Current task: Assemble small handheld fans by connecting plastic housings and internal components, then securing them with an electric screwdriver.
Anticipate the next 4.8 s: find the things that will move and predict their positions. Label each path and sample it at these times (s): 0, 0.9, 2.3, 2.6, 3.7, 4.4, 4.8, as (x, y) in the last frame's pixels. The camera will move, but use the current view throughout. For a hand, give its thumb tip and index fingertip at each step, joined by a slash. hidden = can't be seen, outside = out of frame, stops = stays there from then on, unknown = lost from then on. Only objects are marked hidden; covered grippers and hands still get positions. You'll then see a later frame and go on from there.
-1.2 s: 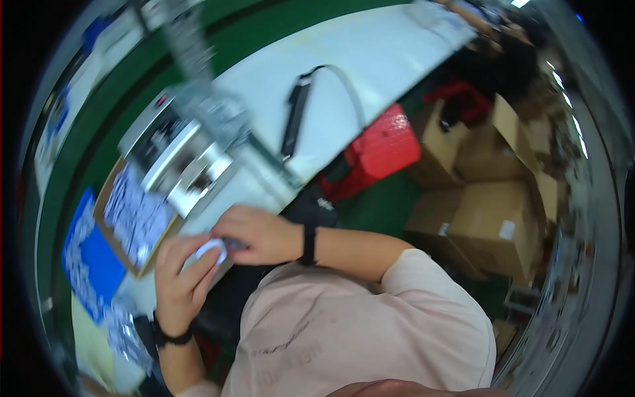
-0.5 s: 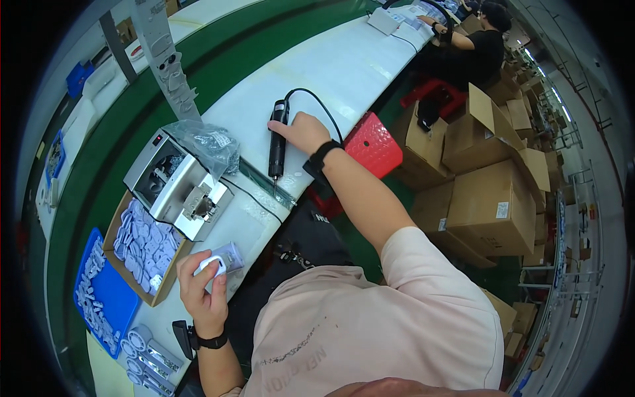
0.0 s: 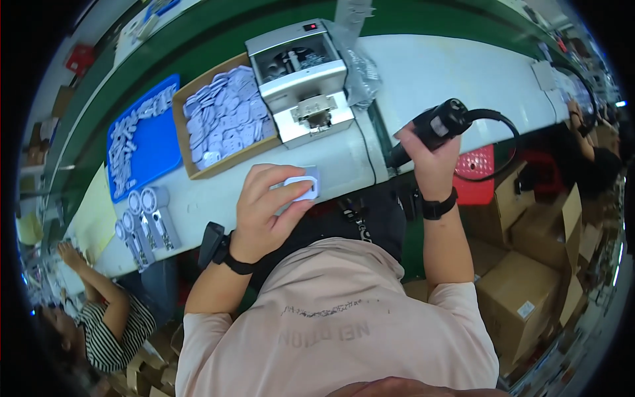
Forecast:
black electric screwdriver: (429, 131) (354, 87) (272, 32) (307, 22) (405, 98) (368, 101) (399, 147)
lavender handheld fan with end cap: (302, 186) (294, 189) (272, 181) (272, 175) (301, 183) stops
left hand: (306, 202)/(306, 186) (308, 197)/(299, 181) (293, 180)/(284, 159) (293, 172)/(282, 149) (318, 194)/(308, 165) (318, 190)/(306, 161) (323, 188)/(311, 160)
right hand: (400, 133)/(421, 113) (315, 101)/(327, 69) (233, 130)/(242, 69) (240, 117)/(257, 59) (338, 105)/(353, 67) (326, 108)/(333, 75) (331, 170)/(302, 91)

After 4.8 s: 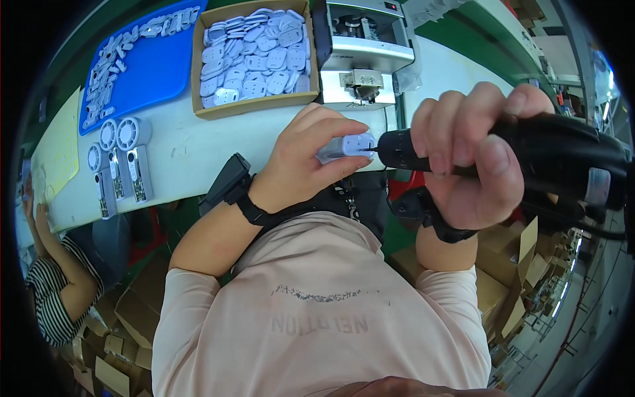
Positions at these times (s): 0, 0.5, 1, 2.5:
black electric screwdriver: (501, 157) (497, 149) (489, 94) (497, 105)
right hand: (510, 164)/(529, 106) (472, 142)/(495, 80) (460, 73)/(482, 44) (438, 101)/(463, 40)

